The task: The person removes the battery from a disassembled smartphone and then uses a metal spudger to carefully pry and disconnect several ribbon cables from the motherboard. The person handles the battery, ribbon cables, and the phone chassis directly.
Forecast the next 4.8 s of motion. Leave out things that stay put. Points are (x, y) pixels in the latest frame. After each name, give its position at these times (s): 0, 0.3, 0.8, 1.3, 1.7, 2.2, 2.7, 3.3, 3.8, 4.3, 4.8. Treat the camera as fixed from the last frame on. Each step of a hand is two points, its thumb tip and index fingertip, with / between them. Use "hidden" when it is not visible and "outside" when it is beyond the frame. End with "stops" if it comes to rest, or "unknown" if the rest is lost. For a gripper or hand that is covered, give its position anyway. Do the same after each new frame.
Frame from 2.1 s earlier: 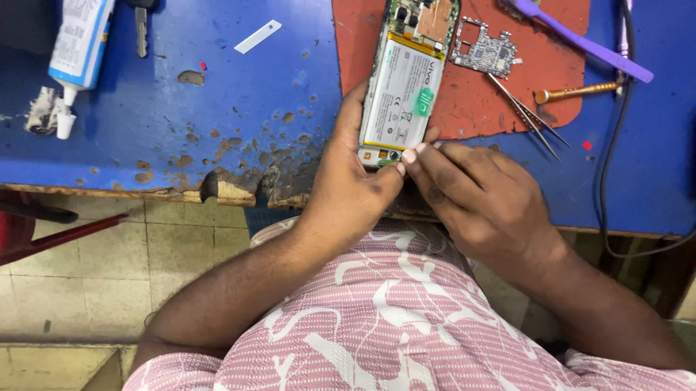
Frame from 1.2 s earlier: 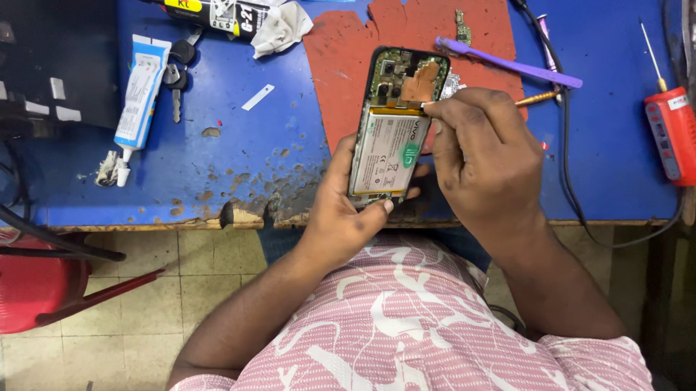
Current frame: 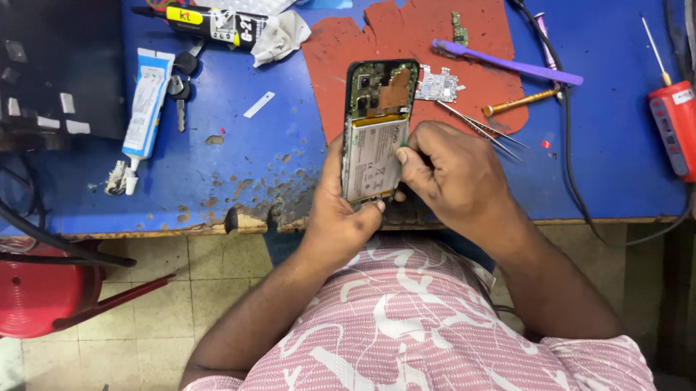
opened smartphone chassis: (380, 133) (384, 135) (382, 136) (371, 117) (366, 119) (350, 128) (381, 114) (389, 203) (383, 208) (384, 178) (370, 145)
silver Vivo battery with green tab: (375, 159) (379, 162) (379, 162) (378, 157) (384, 175) (498, 127) (497, 95) stops
orange ribbon cable: hidden hidden hidden hidden (376, 130) (363, 147) (386, 139) (380, 209) (382, 224) (404, 216) (368, 155)
left hand: (377, 203)/(363, 125) (377, 208)/(370, 130) (376, 211)/(375, 132) (368, 201)/(352, 120) (366, 199)/(350, 125) (362, 203)/(345, 124) (359, 196)/(345, 128) (353, 165)/(350, 117) (348, 163)/(345, 116) (346, 148)/(331, 102) (333, 150)/(326, 113)
right hand: (399, 152)/(418, 160) (406, 158)/(417, 166) (406, 160)/(411, 172) (398, 163)/(420, 169) (402, 176)/(415, 147) (526, 126)/(554, 101) (543, 102)/(550, 79) (371, 189)/(361, 172) (365, 201)/(363, 191) (414, 201)/(418, 188) (377, 161)/(381, 148)

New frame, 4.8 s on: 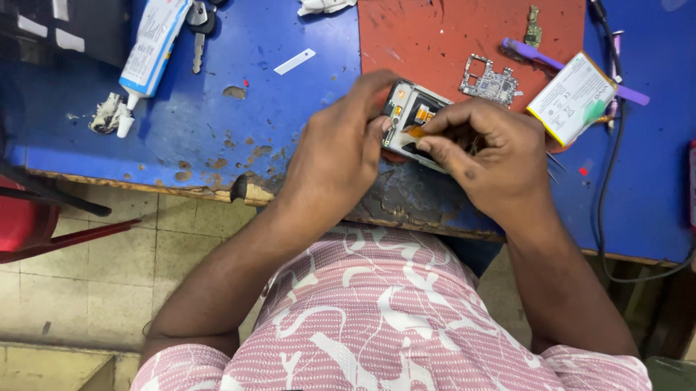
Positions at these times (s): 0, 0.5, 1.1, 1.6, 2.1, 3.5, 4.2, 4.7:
opened smartphone chassis: (435, 122) (446, 122) (444, 131) (446, 127) (451, 137) (448, 136) (441, 137) (443, 139)
purple toothbrush: (555, 65) (555, 65) (555, 65) (555, 65) (555, 65) (507, 65) (473, 69) (471, 66)
orange ribbon cable: (418, 131) (416, 141) (413, 143) (405, 138) (413, 169) (442, 146) stops
left hand: (388, 117)/(394, 70) (374, 172)/(385, 145) (376, 185)/(384, 166) (375, 187)/(392, 154) (373, 185)/(396, 156) (399, 194)/(405, 144) (396, 209)/(408, 169) (386, 202)/(406, 167)
right hand: (425, 140)/(435, 127) (431, 147)/(433, 134) (425, 156)/(424, 139) (418, 154)/(415, 136) (427, 182)/(426, 167) (518, 79)/(506, 62) (451, 105)/(436, 104) (442, 103)/(431, 97)

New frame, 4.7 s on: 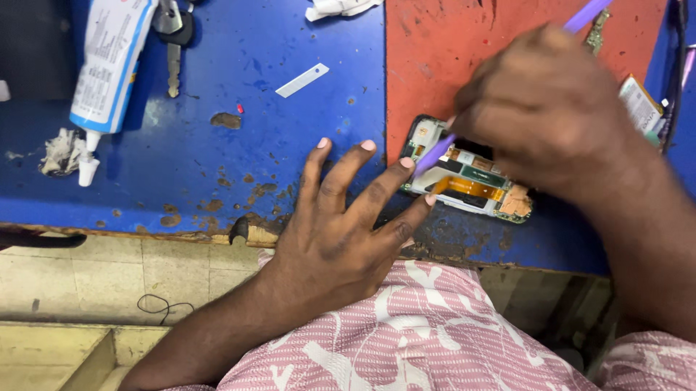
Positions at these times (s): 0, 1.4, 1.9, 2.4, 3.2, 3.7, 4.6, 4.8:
purple toothbrush: (517, 84) (645, 31) stops
orange ribbon cable: (468, 188) (433, 176) (431, 182) (421, 179) (420, 181) (420, 181) (457, 180) (454, 180)
left hand: (396, 238)/(421, 203) (380, 212)/(402, 178) (368, 218)/(402, 183) (387, 220)/(409, 188) (385, 218)/(407, 181) (384, 217)/(407, 180) (386, 220)/(408, 182) (383, 231)/(406, 192)
right hand: (473, 130)/(461, 125) (441, 201)/(439, 178) (442, 199)/(442, 180) (434, 198)/(429, 177) (432, 192)/(429, 176) (433, 192)/(431, 175) (435, 194)/(424, 172) (434, 199)/(421, 176)

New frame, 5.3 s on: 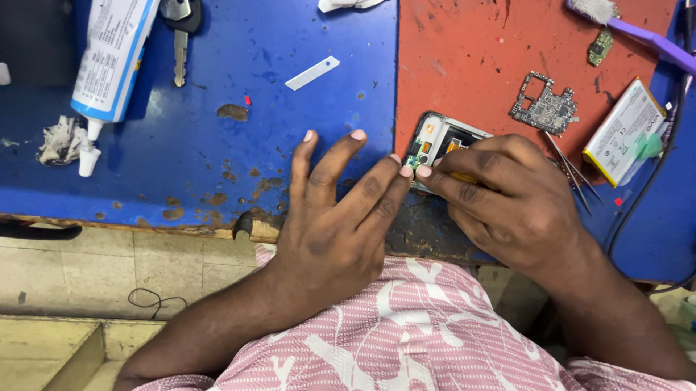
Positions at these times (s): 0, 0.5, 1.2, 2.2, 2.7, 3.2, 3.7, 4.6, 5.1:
opened smartphone chassis: (465, 155) (477, 158) (472, 156) (478, 165) stops
left hand: (379, 210)/(401, 170) (378, 216)/(400, 170) (388, 211)/(400, 172) (384, 212)/(404, 170) (393, 217)/(415, 174) (381, 213)/(413, 171) (371, 208)/(413, 171) (371, 214)/(417, 178) (370, 215)/(417, 178)
right hand: (440, 195)/(425, 171) (435, 205)/(422, 181) (448, 196)/(432, 176) (489, 177)/(485, 164) (481, 183)/(487, 164) (508, 190)/(517, 179) (485, 211)/(488, 189) (469, 228)/(452, 187) (473, 219)/(452, 181)

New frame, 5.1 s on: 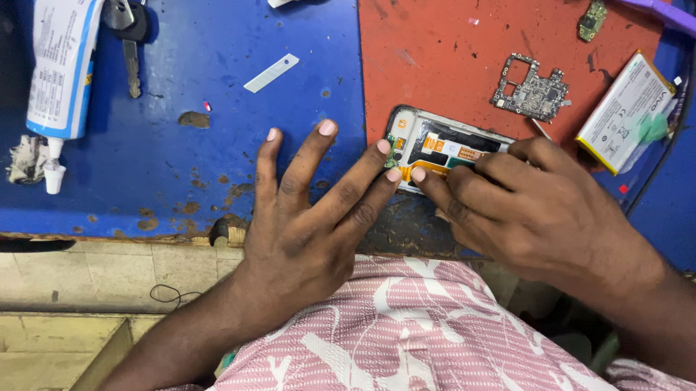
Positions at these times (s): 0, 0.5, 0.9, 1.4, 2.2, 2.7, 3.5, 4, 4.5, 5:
opened smartphone chassis: (457, 157) (451, 153) (443, 149) (455, 147) (456, 145) (461, 155) (464, 155) (469, 161) (466, 158) (459, 152)
orange ribbon cable: (432, 169) (419, 168) (419, 168) (421, 162) (421, 157) (427, 169) (418, 170) (426, 169) stops
left hand: (348, 212)/(391, 172) (343, 213)/(391, 170) (342, 217)/(385, 169) (356, 212)/(383, 166) (343, 202)/(384, 174) (355, 208)/(392, 174) (369, 212)/(395, 176) (369, 218)/(397, 180) (366, 204)/(399, 181) (365, 206)/(394, 179)
right hand: (454, 211)/(429, 173) (451, 210)/(410, 182) (454, 203)/(408, 176) (435, 209)/(419, 179) (428, 206)/(409, 172) (448, 218)/(426, 181) (447, 217)/(439, 173) (455, 220)/(448, 179) (444, 207)/(420, 183) (451, 207)/(423, 176)

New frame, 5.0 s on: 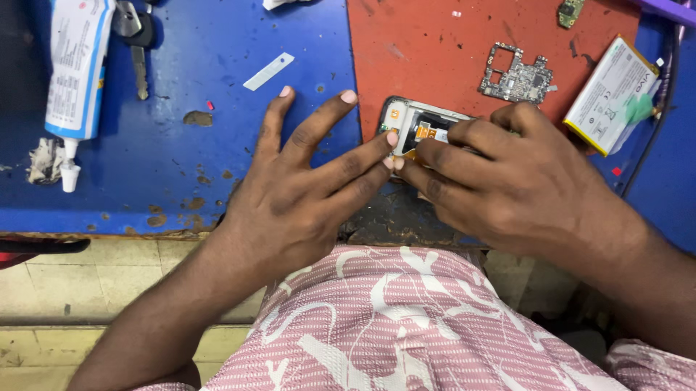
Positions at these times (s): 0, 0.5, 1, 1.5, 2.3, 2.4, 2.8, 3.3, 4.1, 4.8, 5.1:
opened smartphone chassis: (442, 139) (440, 137) (443, 157) (436, 155) (465, 144) (465, 148) (461, 150) (437, 152) (436, 152) (443, 142) (432, 104)
orange ribbon cable: (410, 155) (409, 155) (409, 169) (388, 179) hidden hidden hidden hidden (391, 172) (413, 163) (429, 128)
left hand: (353, 196)/(380, 169) (361, 203)/(379, 171) (347, 181)/(379, 155) (376, 196)/(377, 123) (374, 173)/(391, 102) (375, 173)/(392, 102) (370, 175)/(387, 104) (357, 177)/(369, 103) (356, 179)/(368, 107) (380, 200)/(381, 130) (401, 207)/(388, 135)
right hand: (436, 193)/(407, 163) (434, 194)/(410, 164) (428, 183)/(431, 171) (393, 188)/(398, 174) (400, 192)/(416, 174) (402, 192)/(418, 174) (404, 190)/(410, 171) (390, 192)/(389, 173) (390, 193)/(397, 170) (416, 185)/(414, 168) (405, 184)/(411, 167)

